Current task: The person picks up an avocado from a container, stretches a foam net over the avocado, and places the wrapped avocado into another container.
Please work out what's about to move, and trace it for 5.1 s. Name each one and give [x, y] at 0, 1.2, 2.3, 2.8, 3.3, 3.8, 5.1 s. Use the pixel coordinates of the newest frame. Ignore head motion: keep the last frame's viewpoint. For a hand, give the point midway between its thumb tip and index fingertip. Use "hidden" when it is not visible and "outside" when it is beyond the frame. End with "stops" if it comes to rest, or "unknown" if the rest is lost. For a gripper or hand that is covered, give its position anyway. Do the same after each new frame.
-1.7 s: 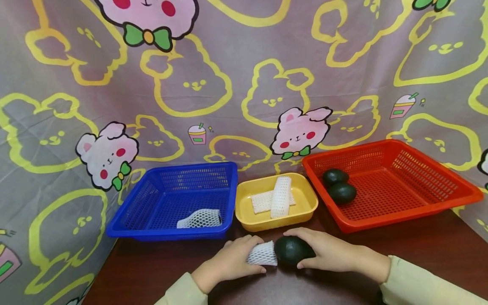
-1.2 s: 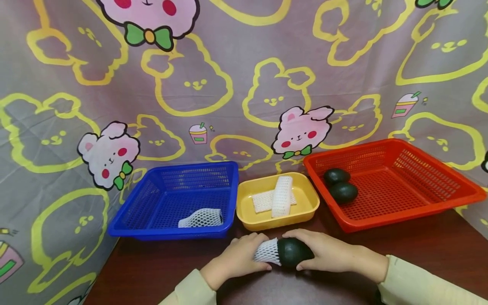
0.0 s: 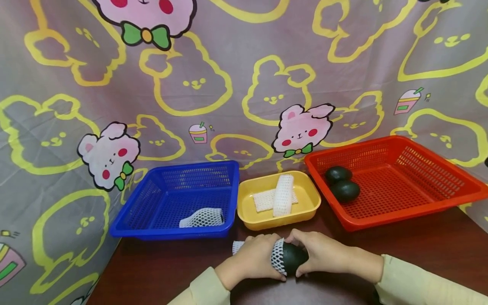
dark green avocado: [291, 257] [286, 257] [279, 261] [278, 259] [274, 258] stops
left hand: [284, 263] [278, 256] [283, 264] [280, 263] [264, 259] [267, 258] [274, 260]

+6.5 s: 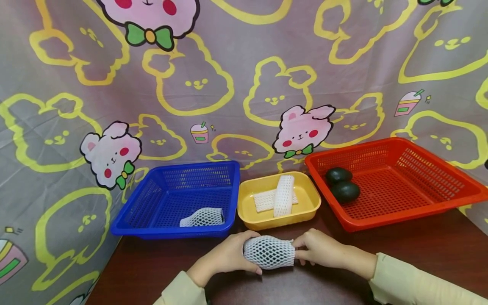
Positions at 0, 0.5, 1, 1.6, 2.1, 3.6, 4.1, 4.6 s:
dark green avocado: [266, 252] [267, 252] [269, 253] [268, 253] [266, 248] [246, 237] [239, 234] [218, 215]
white foam net: [268, 252] [270, 252] [271, 253] [271, 253] [269, 248] [251, 236] [244, 234] [222, 215]
left hand: [262, 255] [266, 253] [267, 254] [268, 254] [267, 250] [249, 236] [242, 233] [220, 215]
right hand: [294, 260] [294, 259] [295, 252] [304, 239] [307, 232] [342, 192] [346, 184] [343, 183]

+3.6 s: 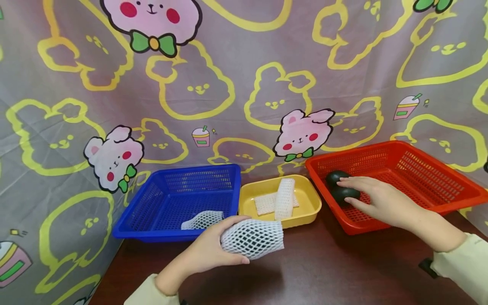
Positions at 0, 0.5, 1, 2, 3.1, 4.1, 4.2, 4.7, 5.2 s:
dark green avocado: [247, 239] [238, 236] [219, 214] [182, 199] [179, 202] [183, 208] [182, 209] [179, 210] [175, 215]
white foam net: [252, 238] [242, 236] [223, 212] [186, 191] [184, 197] [187, 203] [186, 204] [180, 207] [175, 214]
left hand: [249, 238] [243, 235] [222, 217] [182, 202] [173, 209] [176, 216] stops
right hand: [342, 195] [346, 187] [343, 185] [339, 191] [343, 200] [339, 206] [340, 206] [341, 207] [345, 206]

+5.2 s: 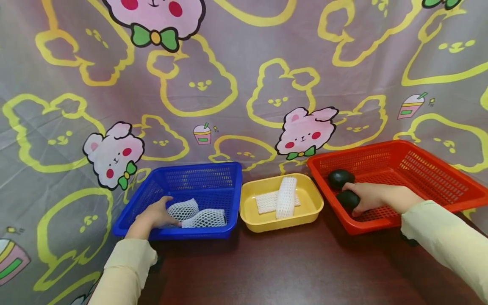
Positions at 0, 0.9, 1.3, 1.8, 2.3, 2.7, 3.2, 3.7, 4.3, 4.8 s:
dark green avocado: [349, 200] [356, 193] [359, 190] [352, 196] [341, 212] [331, 226] [322, 238] [314, 248] [311, 256] [307, 261]
left hand: [173, 212] [183, 196] [192, 192] [208, 189] [226, 190] [239, 191] [256, 190] [273, 195] [284, 199] [282, 203]
right hand: [347, 206] [352, 199] [353, 196] [346, 202] [334, 218] [324, 231] [314, 244] [307, 252] [305, 260] [302, 266]

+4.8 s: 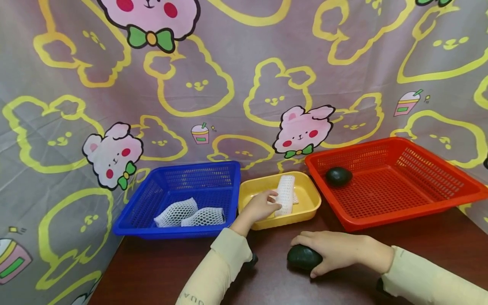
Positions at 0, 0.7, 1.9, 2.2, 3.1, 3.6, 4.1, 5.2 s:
white foam net: [284, 195] [285, 195] [283, 190] [283, 190] [280, 187] [279, 191] [276, 196] [277, 212]
left hand: [280, 201] [279, 200] [278, 198] [277, 197] [275, 192] [273, 197] [269, 201] [269, 219]
right hand: [300, 262] [297, 264] [296, 255] [297, 255] [300, 249] [300, 243] [302, 220] [294, 202]

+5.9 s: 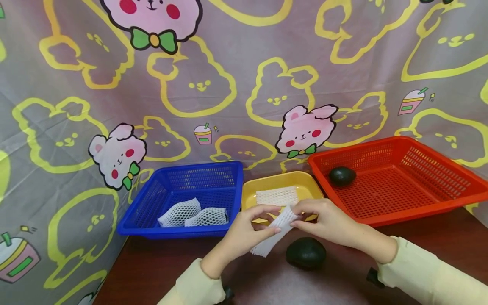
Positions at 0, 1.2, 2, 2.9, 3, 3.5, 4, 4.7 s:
white foam net: [274, 232] [282, 268] [282, 264] [277, 264] [279, 261] [278, 252] [276, 250] [272, 241]
left hand: [280, 219] [278, 250] [269, 251] [271, 257] [268, 257] [264, 250] [274, 237] [285, 240]
right hand: [291, 225] [287, 254] [298, 250] [292, 261] [293, 259] [298, 254] [291, 248] [290, 245]

